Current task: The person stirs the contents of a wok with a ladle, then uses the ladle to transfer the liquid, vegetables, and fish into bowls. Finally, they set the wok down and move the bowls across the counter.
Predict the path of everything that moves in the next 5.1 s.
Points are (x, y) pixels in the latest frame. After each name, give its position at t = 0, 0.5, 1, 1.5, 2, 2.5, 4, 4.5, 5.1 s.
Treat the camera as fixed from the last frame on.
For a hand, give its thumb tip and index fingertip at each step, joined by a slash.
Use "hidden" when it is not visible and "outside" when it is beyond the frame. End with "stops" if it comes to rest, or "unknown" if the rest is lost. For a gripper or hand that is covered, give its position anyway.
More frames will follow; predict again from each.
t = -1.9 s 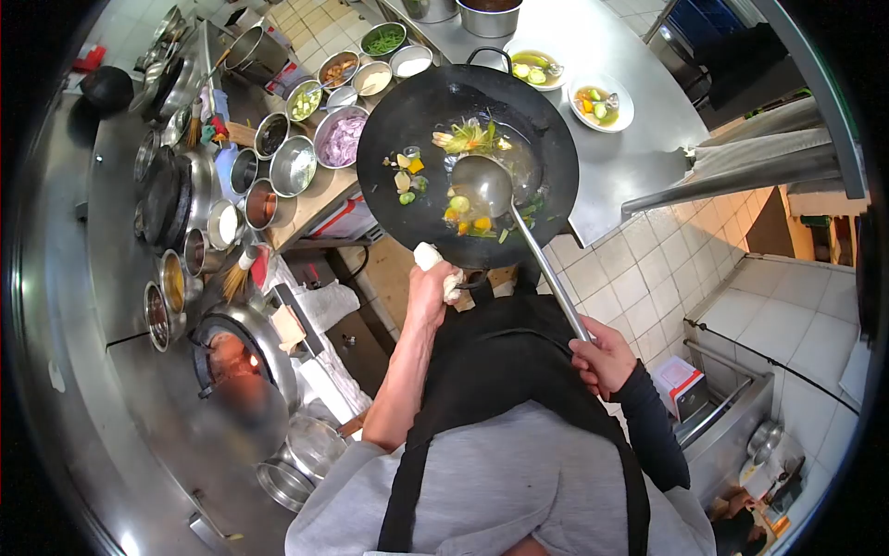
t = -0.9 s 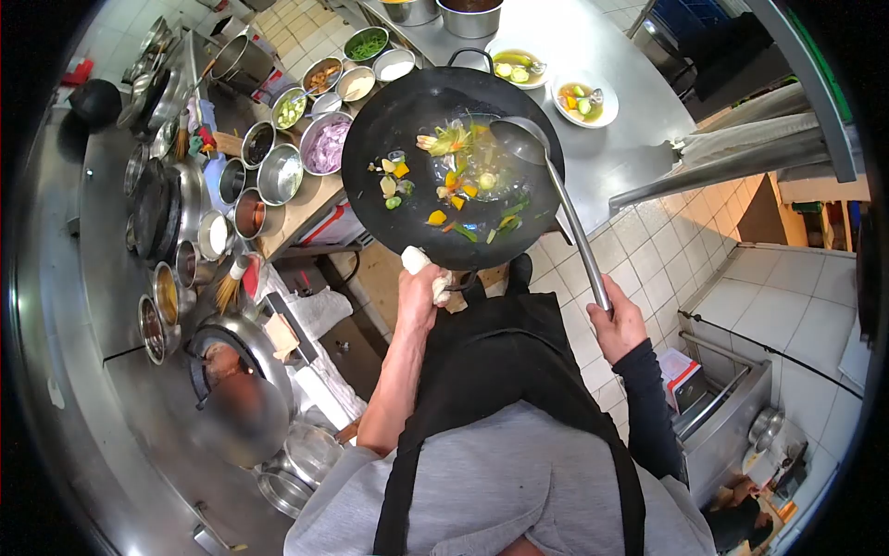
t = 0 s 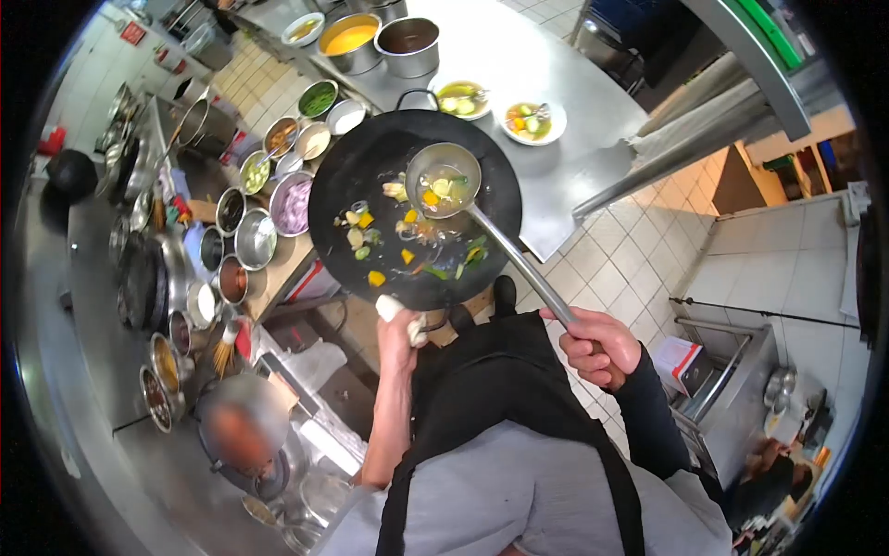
long steel ladle: (497, 236) (573, 158) (576, 144) (480, 187) (494, 189) (498, 239) (402, 209) (485, 229) (519, 229)
right hand: (575, 324)/(548, 313) (605, 235)/(589, 224) (581, 250)/(596, 220) (530, 289)/(533, 254) (543, 284)/(544, 253) (561, 324)/(542, 309) (485, 281)/(480, 254) (589, 292)/(574, 264) (616, 300)/(604, 269)

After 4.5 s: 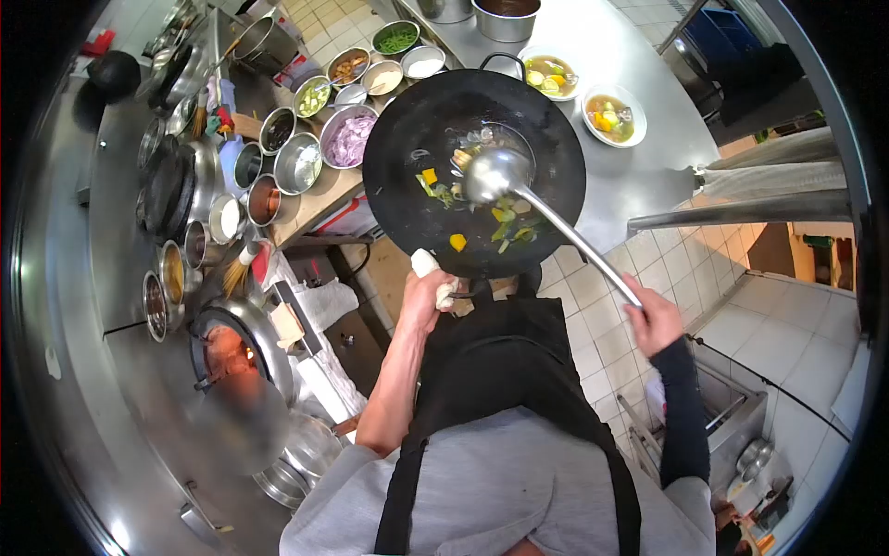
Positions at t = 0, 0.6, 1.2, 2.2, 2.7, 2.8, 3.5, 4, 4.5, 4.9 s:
long steel ladle: (550, 214) (583, 225) (581, 279) (560, 232) (529, 250) (524, 260) (496, 273) (567, 189) (593, 106) (572, 132)
right hand: (632, 308)/(627, 277) (654, 323)/(653, 290) (661, 362)/(660, 331) (593, 345)/(602, 316) (575, 363)/(566, 339) (579, 368)/(564, 346) (577, 373)/(552, 357) (612, 317)/(597, 288) (596, 200)/(609, 172) (586, 252)/(593, 221)

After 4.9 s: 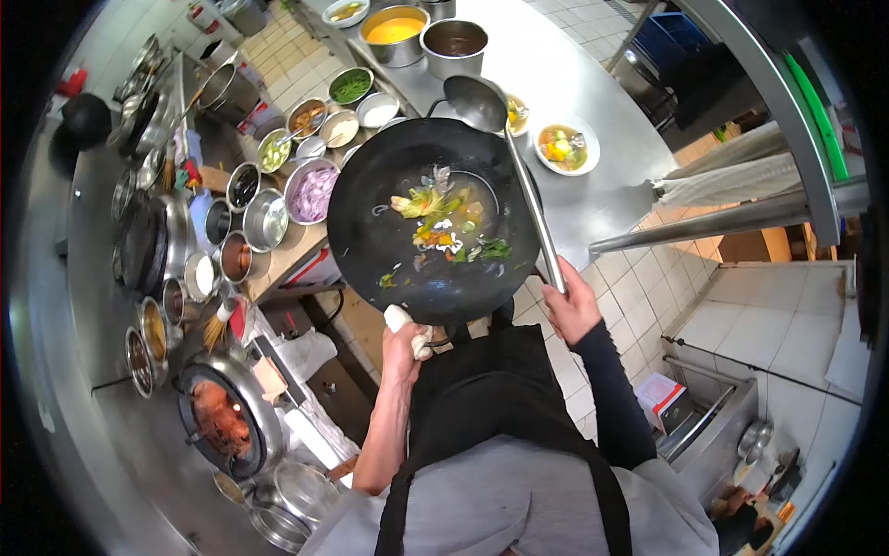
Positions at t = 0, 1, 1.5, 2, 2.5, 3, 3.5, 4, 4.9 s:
black wok: (433, 221) (440, 231) (441, 232) (440, 236) (384, 300) (256, 390) (234, 399) stops
long steel ladle: (522, 174) (534, 236) (576, 213) (609, 193) (400, 261) (285, 376) (260, 385) (256, 378) (256, 378)
white cloth: (406, 328) (438, 341) (442, 344) (444, 347) (429, 404) (314, 454) (287, 416) (300, 417) (516, 339)
left hand: (420, 326)/(418, 322) (453, 336)/(451, 331) (455, 339)/(452, 335) (456, 341)/(452, 338) (436, 400)/(440, 393) (310, 436)/(312, 434) (277, 412)/(280, 404) (281, 425)/(293, 408) (528, 355)/(516, 340)
right hand: (545, 289)/(550, 257) (582, 325)/(575, 302) (633, 307)/(612, 293) (601, 283)/(616, 256) (518, 309)/(491, 279) (336, 379)/(315, 364) (326, 368)/(310, 350) (582, 176)/(582, 182) (571, 366)/(565, 354)

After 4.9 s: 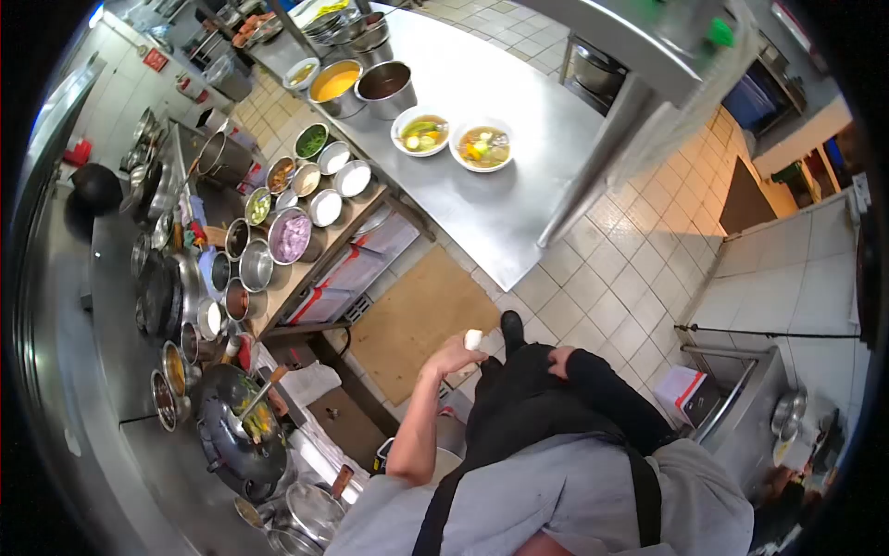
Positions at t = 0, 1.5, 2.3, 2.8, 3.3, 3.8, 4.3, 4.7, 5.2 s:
white cloth: (472, 342) (637, 79) (534, 61) (538, 63) (536, 62) (633, 94) (723, 249) (687, 337) (556, 444)
square white dish: hidden hidden hidden hidden hidden (576, 70) (699, 191) (685, 296) (454, 326)
left hand: (485, 355)/(475, 343) (649, 78)/(633, 77) (533, 58)/(525, 66) (537, 61)/(527, 67) (536, 58)/(525, 62) (641, 90)/(628, 98) (717, 232)/(715, 239) (687, 317)/(677, 324) (544, 435)/(545, 433)
right hand: (549, 365)/(543, 355) (661, 161)/(661, 164) (496, 86)/(496, 89) (421, 73)/(424, 75) (434, 70)/(438, 71) (584, 81)/(578, 83) (674, 172)/(668, 175) (653, 270)/(645, 278) (473, 307)/(475, 309)

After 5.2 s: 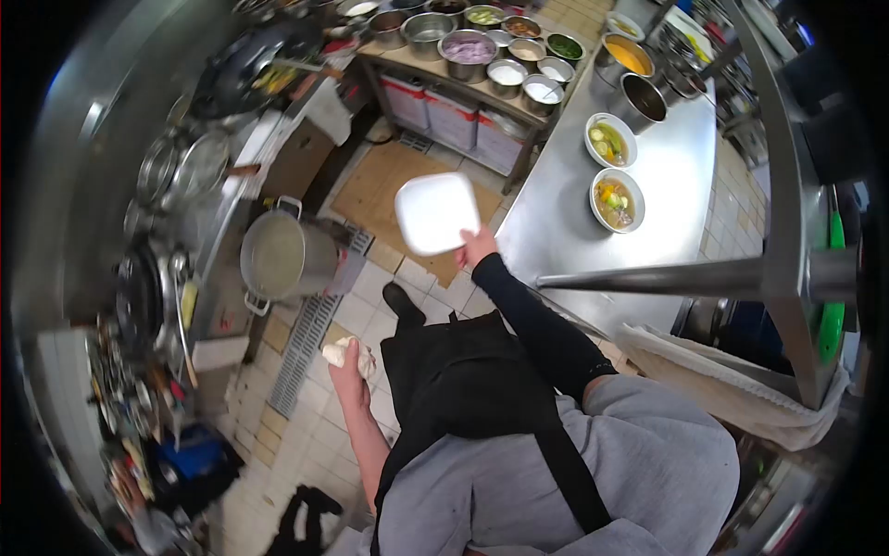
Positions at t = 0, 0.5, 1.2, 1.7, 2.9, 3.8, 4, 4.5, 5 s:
black wok: (257, 67) (257, 67) (257, 67) (268, 64) (308, 74) (440, 135) (438, 134) (425, 137) (402, 147)
long steel ladle: (292, 64) (292, 64) (292, 64) (283, 52) (322, 52) (488, 147) (490, 165) (451, 163) (415, 171)
white cloth: (346, 356) (295, 184) (273, 119) (280, 89) (266, 127) (344, 168) (340, 160) (328, 158) (316, 177)
square white dish: (438, 213) (570, 150) (586, 142) stops
left hand: (352, 340)/(354, 341) (308, 177)/(307, 181) (266, 105)/(278, 111) (275, 78)/(285, 81) (272, 120)/(275, 122) (351, 171)/(356, 174) (349, 161)/(352, 162) (338, 160)/(341, 162) (326, 178)/(327, 179)
right hand: (461, 229)/(458, 232) (564, 177)/(563, 175) (565, 183)/(561, 187) (306, 65)/(311, 55) (364, 78)/(370, 64) (462, 243)/(485, 230) (449, 248)/(475, 242) (427, 246)/(433, 241) (398, 261)/(416, 245)

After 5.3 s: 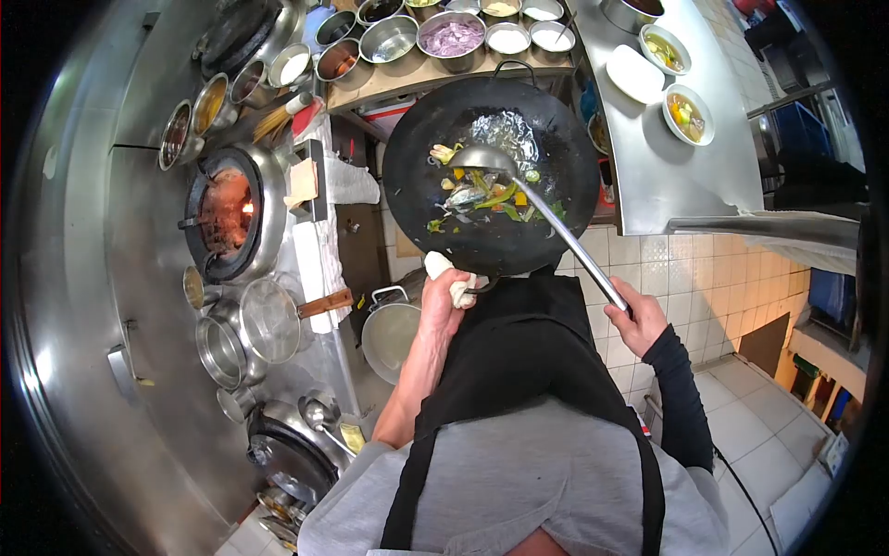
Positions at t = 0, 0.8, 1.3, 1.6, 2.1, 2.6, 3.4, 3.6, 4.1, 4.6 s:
black wok: (490, 175) (501, 158) (489, 161) (477, 181) (523, 132) (535, 115) (524, 107) (519, 109) (502, 110) (518, 78)
long steel ladle: (542, 208) (599, 183) (528, 240) (504, 249) (640, 166) (683, 119) (589, 148) (539, 154) (562, 151) (602, 129)
white cloth: (450, 278) (449, 262) (451, 257) (433, 283) (459, 237) (472, 216) (464, 208) (457, 206) (436, 213) (446, 174)
left hand: (462, 271)/(462, 270) (464, 258)/(462, 255) (465, 252)/(462, 253) (448, 279)/(445, 276) (474, 232)/(474, 235) (486, 211)/(486, 212) (477, 204)/(480, 206) (472, 204)/(476, 207) (450, 211)/(454, 211) (461, 171)/(463, 171)
right hand: (612, 309)/(612, 282) (640, 302)/(644, 280) (606, 316)/(580, 320) (589, 313)/(562, 320) (690, 291)/(665, 274) (687, 180)/(676, 172) (627, 258)/(635, 230) (601, 260)/(601, 235) (639, 260)/(638, 227) (653, 248)/(658, 218)

